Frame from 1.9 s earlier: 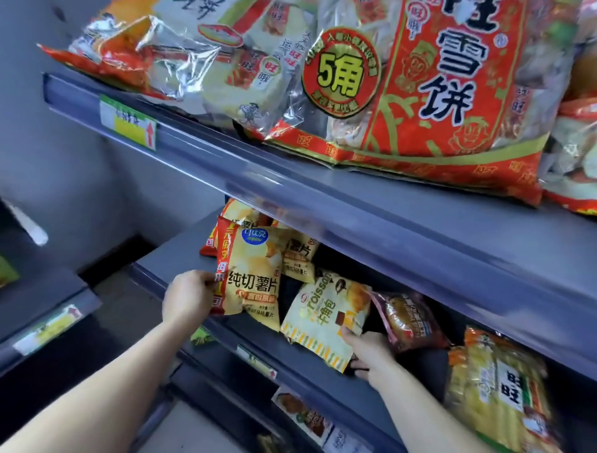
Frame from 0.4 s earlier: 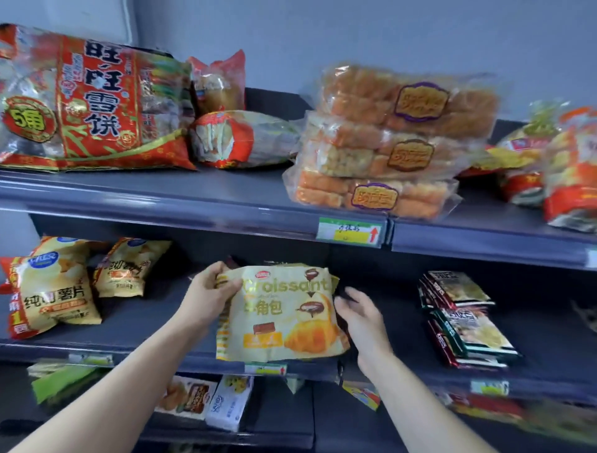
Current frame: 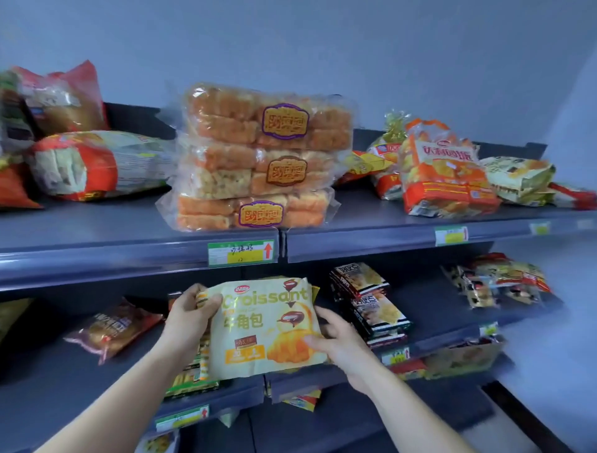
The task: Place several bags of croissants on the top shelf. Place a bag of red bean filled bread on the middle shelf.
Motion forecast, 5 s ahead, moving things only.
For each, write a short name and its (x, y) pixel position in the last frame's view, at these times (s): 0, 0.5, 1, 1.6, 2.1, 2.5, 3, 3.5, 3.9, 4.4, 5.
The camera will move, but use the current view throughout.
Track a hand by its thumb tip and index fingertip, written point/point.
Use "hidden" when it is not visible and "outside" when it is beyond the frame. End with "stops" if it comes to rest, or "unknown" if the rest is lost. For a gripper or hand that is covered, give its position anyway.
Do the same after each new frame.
pale yellow croissant bag: (263, 327) (379, 326) (534, 291) (577, 195) (527, 184) (528, 181) (544, 184) stops
pink red bean bread packet: hidden hidden hidden (440, 179) (440, 179) (440, 179) (440, 179) (480, 176) (535, 178) (568, 212) (548, 262)
left hand: (220, 296)/(214, 304) (343, 289)/(340, 278) (529, 296)/(501, 271) (579, 201)/(544, 179) (527, 185)/(501, 174) (535, 185)/(505, 178) (451, 192)/(432, 186) (485, 171)/(483, 168) (541, 202)/(554, 199) (575, 239)/(592, 239) (588, 278)/(542, 262)
right hand: (301, 339)/(306, 307) (440, 347)/(439, 342) outside outside (586, 203)/(582, 187) (572, 191)/(566, 183) (543, 178)/(541, 175) (539, 183)/(536, 181) (575, 177)/(543, 193) outside/(555, 193) (564, 255)/(557, 239)

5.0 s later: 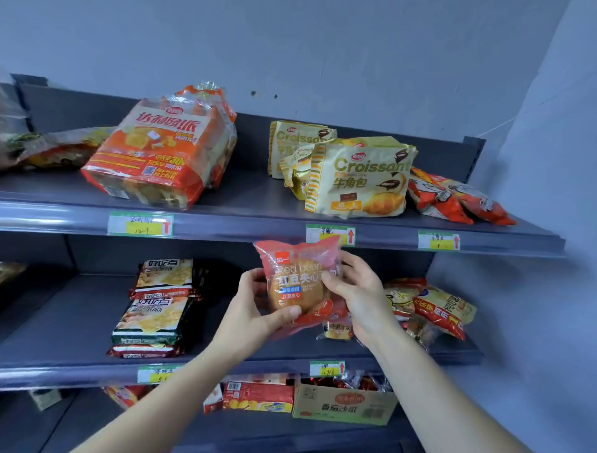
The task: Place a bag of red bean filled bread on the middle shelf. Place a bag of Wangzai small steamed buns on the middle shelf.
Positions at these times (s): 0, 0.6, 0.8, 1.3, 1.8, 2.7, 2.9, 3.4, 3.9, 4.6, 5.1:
pink red bean bread packet: (300, 283) (299, 306) (295, 304) stops
red Wangzai mini buns bag: (403, 297) (403, 297) (403, 297) (393, 292) (386, 277) (230, 307) (175, 311) outside outside outside outside
left hand: (302, 312)/(276, 280) (301, 320)/(287, 306) (295, 317)/(283, 303) (290, 308)/(283, 299) (305, 299)/(290, 287) (213, 290)/(212, 299) (159, 307)/(158, 309) outside outside outside outside
right hand: (323, 276)/(330, 252) (363, 304)/(365, 302) (389, 298)/(400, 300) (396, 306)/(398, 308) (402, 284)/(402, 278) (281, 314)/(275, 309) (226, 318)/(224, 323) (25, 370)/(41, 348) outside outside outside

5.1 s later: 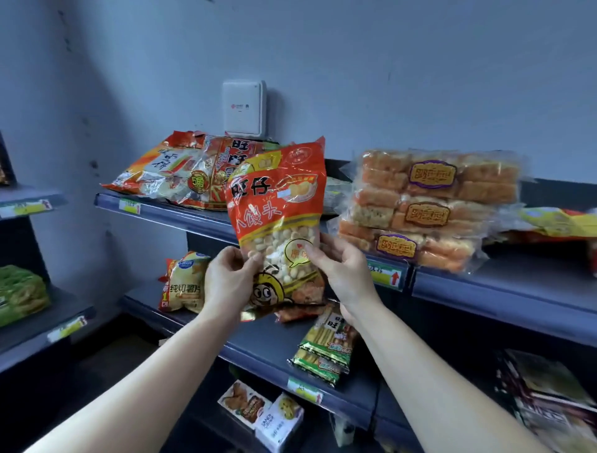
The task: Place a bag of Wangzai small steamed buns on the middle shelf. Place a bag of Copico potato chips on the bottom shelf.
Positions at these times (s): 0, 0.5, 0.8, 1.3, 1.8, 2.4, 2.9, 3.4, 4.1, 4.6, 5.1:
red Wangzai mini buns bag: (278, 226) (449, 251) outside outside hidden outside outside outside stops
left hand: (262, 251)/(255, 261) (434, 266)/(428, 277) outside outside unknown
right hand: (303, 245)/(308, 237) (492, 296)/(511, 292) outside unknown

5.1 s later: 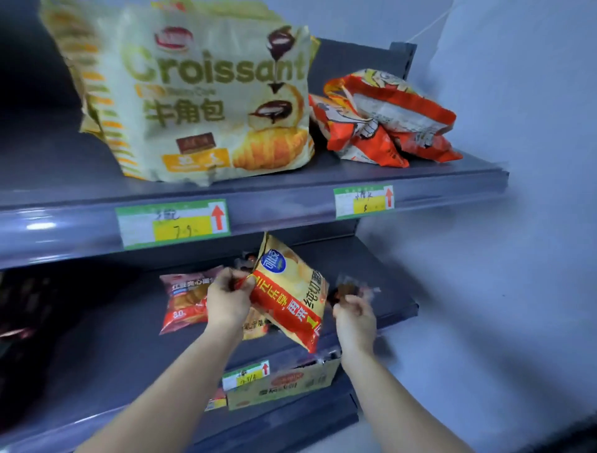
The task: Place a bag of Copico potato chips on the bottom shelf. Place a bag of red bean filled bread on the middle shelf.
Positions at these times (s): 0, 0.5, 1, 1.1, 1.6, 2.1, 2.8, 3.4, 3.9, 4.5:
yellow Copico chips bag: (287, 291) (97, 412) outside hidden hidden hidden hidden hidden hidden hidden
left hand: (250, 279)/(248, 283) (19, 387)/(17, 382) outside unknown
right hand: (336, 307)/(341, 298) (144, 327)/(144, 311) outside outside unknown

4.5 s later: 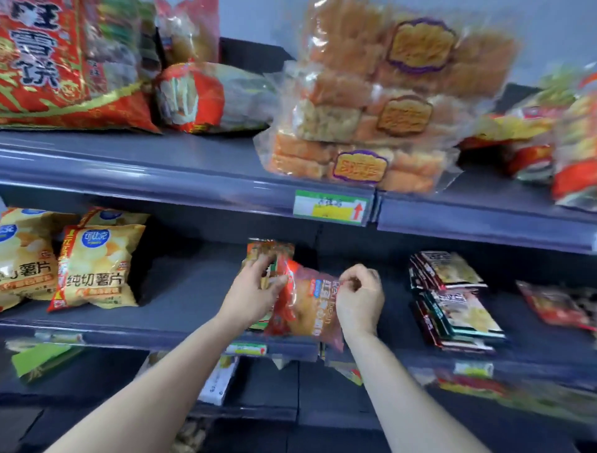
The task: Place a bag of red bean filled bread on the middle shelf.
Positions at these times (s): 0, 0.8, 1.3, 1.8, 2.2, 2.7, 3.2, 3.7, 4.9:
pink red bean bread packet: (308, 304) (571, 319) outside outside outside stops
left hand: (291, 276)/(274, 256) (528, 316)/(527, 321) (563, 314)/(574, 317) (557, 328)/(575, 333) (560, 331)/(550, 331) (582, 329)/(567, 314) outside outside outside
right hand: (352, 293)/(340, 285) (589, 332)/outside outside outside outside outside outside outside outside

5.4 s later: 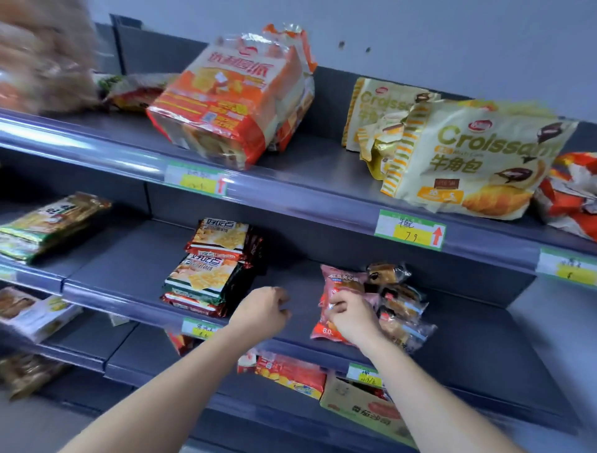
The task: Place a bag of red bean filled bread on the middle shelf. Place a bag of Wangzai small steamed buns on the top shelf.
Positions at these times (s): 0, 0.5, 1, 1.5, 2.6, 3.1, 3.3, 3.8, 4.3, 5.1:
red Wangzai mini buns bag: (135, 91) (135, 91) (135, 91) (155, 82) outside (120, 54) (95, 53) (160, 17) (595, 69) outside
left hand: (286, 308)/(283, 302) (81, 319)/(80, 298) outside (14, 99)/(13, 87) (38, 65)/(50, 68) outside/(75, 68) outside/(66, 79) (114, 48)/(118, 46) (593, 186)/(517, 111) outside
right hand: (325, 313)/(325, 303) (153, 311)/(161, 289) (14, 205)/(29, 188) (115, 55)/(151, 58) outside (123, 46)/(94, 40) unknown

